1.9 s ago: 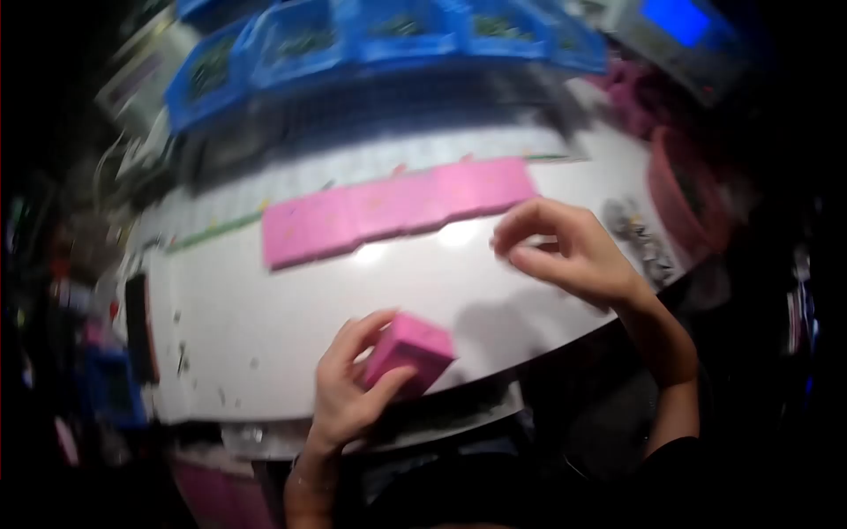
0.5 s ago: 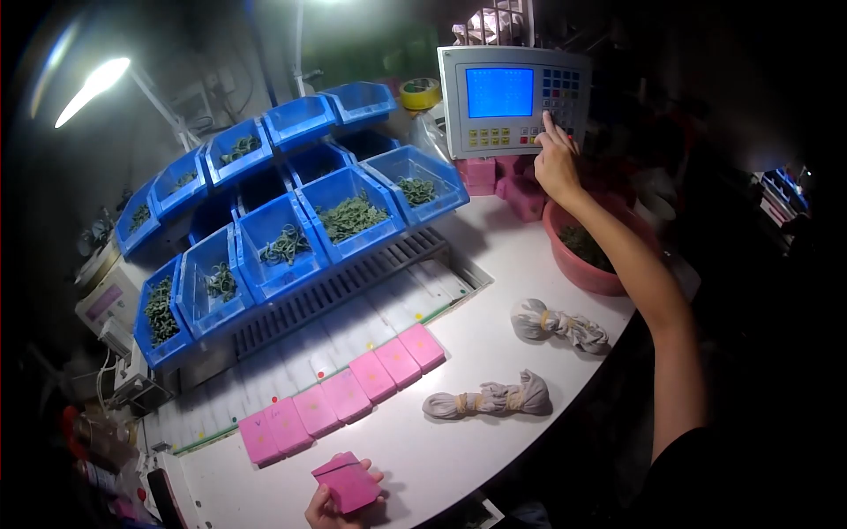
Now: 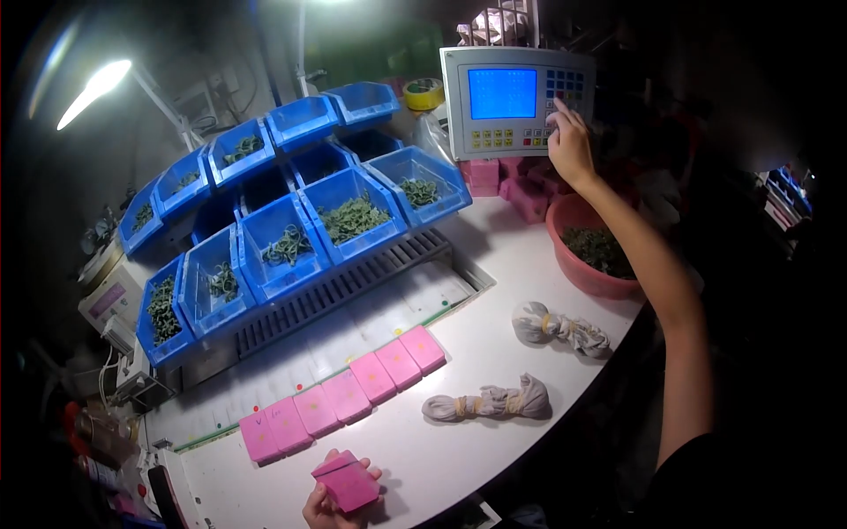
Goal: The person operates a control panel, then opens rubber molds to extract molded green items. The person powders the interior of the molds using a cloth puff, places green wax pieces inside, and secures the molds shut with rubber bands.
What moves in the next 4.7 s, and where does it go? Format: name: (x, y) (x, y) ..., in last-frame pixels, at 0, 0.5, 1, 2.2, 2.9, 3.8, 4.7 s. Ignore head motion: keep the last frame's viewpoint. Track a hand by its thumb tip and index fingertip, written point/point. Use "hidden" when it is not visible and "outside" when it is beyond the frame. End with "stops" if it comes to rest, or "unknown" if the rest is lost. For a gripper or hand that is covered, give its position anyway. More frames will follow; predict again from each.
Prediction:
bright pink rubber mold with a dark band: (347, 481) (344, 481) (344, 481) (349, 479) (284, 478) (156, 406) hidden
left hand: (319, 482)/(344, 461) (313, 482)/(340, 458) (316, 485)/(341, 461) (318, 478)/(337, 453) (262, 478)/(276, 453) (162, 405)/(150, 404) outside
right hand: (557, 129)/(551, 121) (567, 77)/(582, 75) (559, 91)/(564, 87) (569, 132)/(572, 129) (543, 184)/(543, 181) (429, 354)/(413, 324) (411, 412)/(377, 383)

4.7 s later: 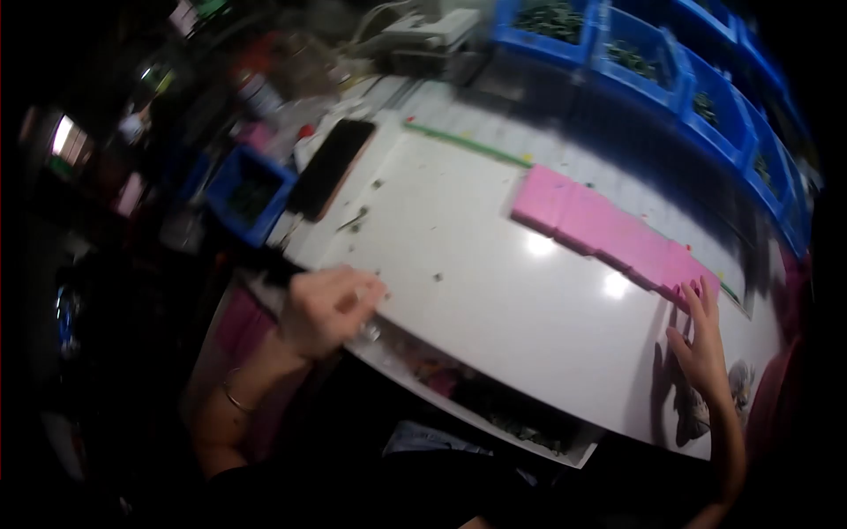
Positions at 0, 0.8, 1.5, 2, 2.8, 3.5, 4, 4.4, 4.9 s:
dusty pink rubber mold with yellow cavity: hidden (292, 359) (430, 363) (614, 338) (649, 316) (598, 366) (595, 372) (592, 386) (589, 366)
row of pink and beige rubber molds: hidden (267, 404) (244, 386) (528, 309) (563, 267) stops
thin black rubber band: hidden hidden hidden hidden (657, 303) (610, 361) (617, 375) (619, 376) (636, 349)
left hand: (376, 289)/(373, 286) (272, 436)/(239, 412) (244, 421)/(206, 386) (474, 335)/(496, 265) (601, 339)/(625, 301) (611, 338)/(609, 366) (607, 352)/(599, 379) (602, 370)/(577, 398) (600, 352)/(598, 365)
right hand: (676, 333)/(686, 284) (299, 378)/(276, 349) (275, 367)/(247, 334) (590, 367)/(626, 300) (637, 351)/(669, 295) (616, 387)/(633, 355) (626, 383)/(632, 380) (629, 382)/(629, 376) (643, 354)/(649, 344)

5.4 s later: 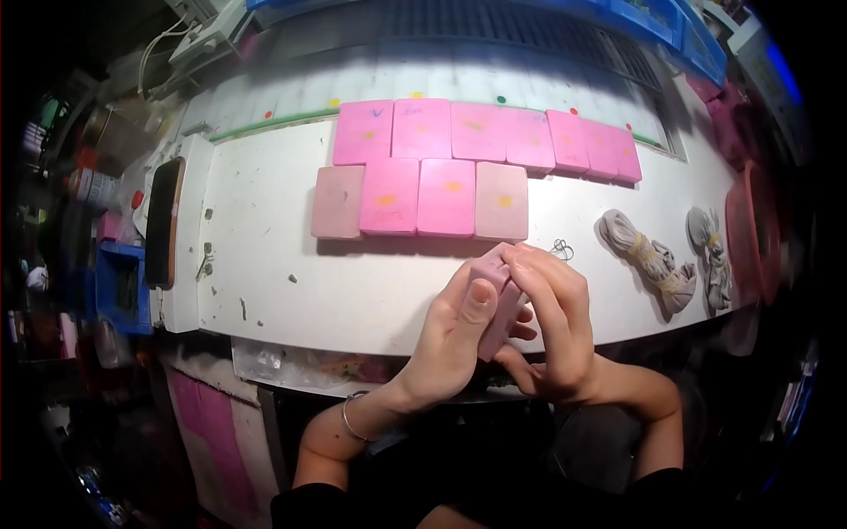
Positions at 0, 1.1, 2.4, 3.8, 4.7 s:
dusty pink rubber mold with yellow cavity: (499, 299) (483, 336) (480, 340) (481, 283) (481, 283)
green wax ring: hidden (488, 303) (499, 311) (527, 331) (520, 340)
left hand: (477, 279)/(514, 258) (443, 273)/(508, 283) (478, 266)/(512, 315) (522, 366)/(521, 282) (531, 363)/(529, 306)
right hand: (492, 339)/(512, 263) (512, 329)/(508, 295) (518, 302)/(518, 300) (539, 353)/(550, 330) (549, 346)/(564, 320)

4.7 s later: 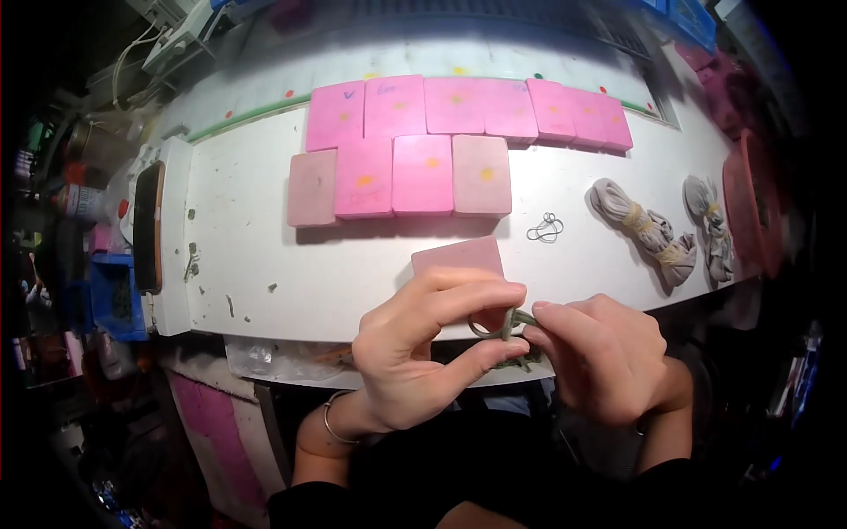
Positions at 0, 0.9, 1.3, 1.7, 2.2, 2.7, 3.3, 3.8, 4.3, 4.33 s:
dusty pink rubber mold with yellow cavity: (458, 261) (458, 261) (458, 261) (458, 261) (461, 282) stops
green wax ring: (503, 323) (503, 320) (512, 292) (493, 201) hidden hidden hidden hidden hidden hidden
left hand: (517, 347)/(510, 285) (502, 329)/(502, 293) (519, 312)/(516, 268) (483, 289)/(463, 227) (468, 321)/(446, 243) (467, 320)/(449, 245) (331, 41)/(307, 31) (290, 35)/(286, 30) (307, 19)/(306, 13) (304, 24)/(299, 21)
right hand: (537, 328)/(550, 299) (551, 325)/(561, 383) (544, 331)/(547, 297) (537, 207)/(523, 185) outside unknown

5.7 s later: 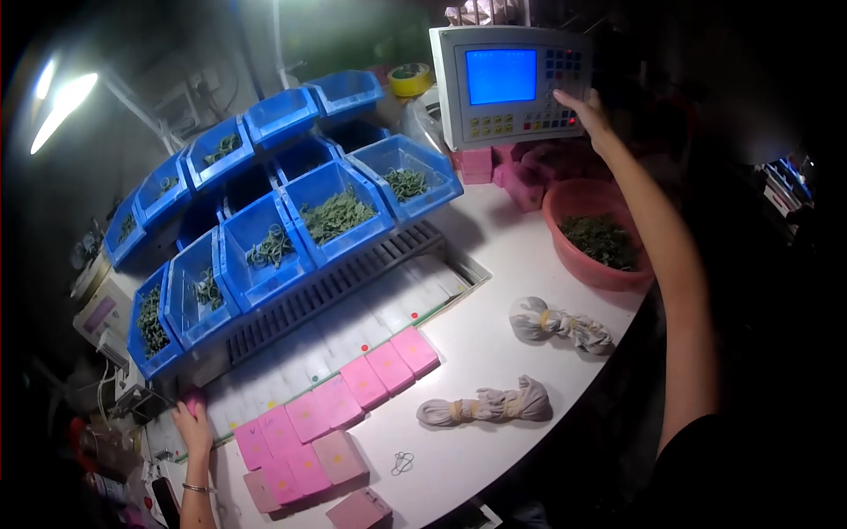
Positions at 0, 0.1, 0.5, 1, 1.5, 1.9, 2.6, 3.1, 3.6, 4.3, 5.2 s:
bright pink rubber mold with a dark band: (193, 401) (197, 407) (226, 427) (242, 438) (250, 438) (251, 450) outside hidden hidden hidden hidden
dusty pink rubber mold with yellow cavity: (359, 510) (359, 510) (359, 510) (359, 510) (359, 510) (359, 510) (359, 510) (359, 510) (359, 510) (372, 512) (381, 528)
left hand: (197, 408)/(180, 399) (199, 410)/(181, 399) (225, 433)/(209, 417) (242, 443)/(225, 423) (248, 445)/(231, 425) (249, 455)/(231, 433) outside unknown
right hand: (555, 94)/(561, 88) (550, 95)/(558, 88) (550, 88)/(557, 87) (551, 91)/(557, 89) (548, 88)/(567, 79) (560, 91)/(568, 88) (560, 128)/(587, 124) (483, 237)/(473, 229) (384, 466)/(362, 459) outside/(324, 504) (368, 522)/(342, 522)

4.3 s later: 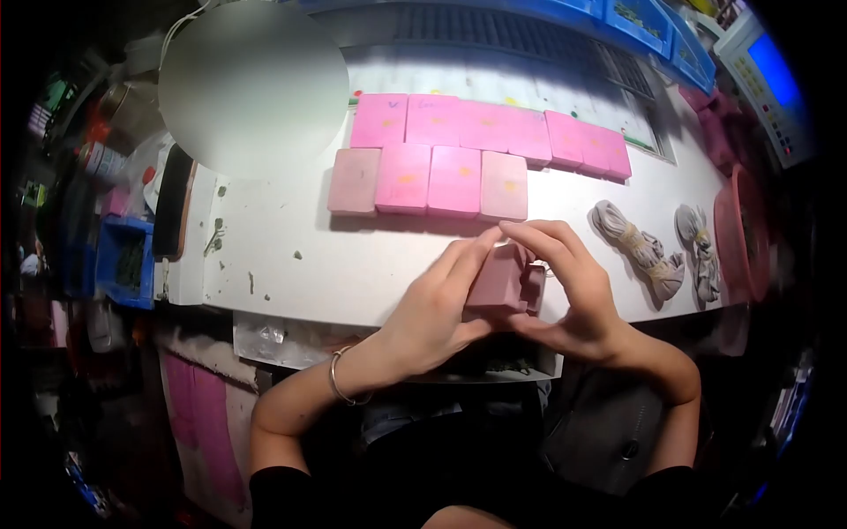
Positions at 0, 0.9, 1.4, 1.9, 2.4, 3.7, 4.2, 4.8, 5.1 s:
dusty pink rubber mold with yellow cavity: (500, 280) (506, 308) (506, 284) (510, 282) (520, 278) (551, 301) (534, 322) (544, 334) (525, 312)
long gray tied cloth puff: (637, 250) (637, 250) (622, 241) (561, 245) (571, 261) (647, 284) (647, 284) (647, 284) (610, 258)
left hand: (505, 319)/(496, 236) (481, 234)/(525, 264) (489, 214)/(528, 242) (493, 216)/(532, 252) (499, 205)/(542, 237) (538, 261)/(560, 274) (533, 239)/(553, 242) (547, 247)/(574, 256) (515, 222)/(554, 248)
right hand: (519, 309)/(510, 228) (535, 288)/(523, 269) (628, 261)/(617, 218) (570, 288)/(547, 237) (562, 285)/(545, 249) (566, 336)/(571, 315) (573, 252)/(559, 242) (591, 250)/(575, 232) (614, 285)/(602, 236)

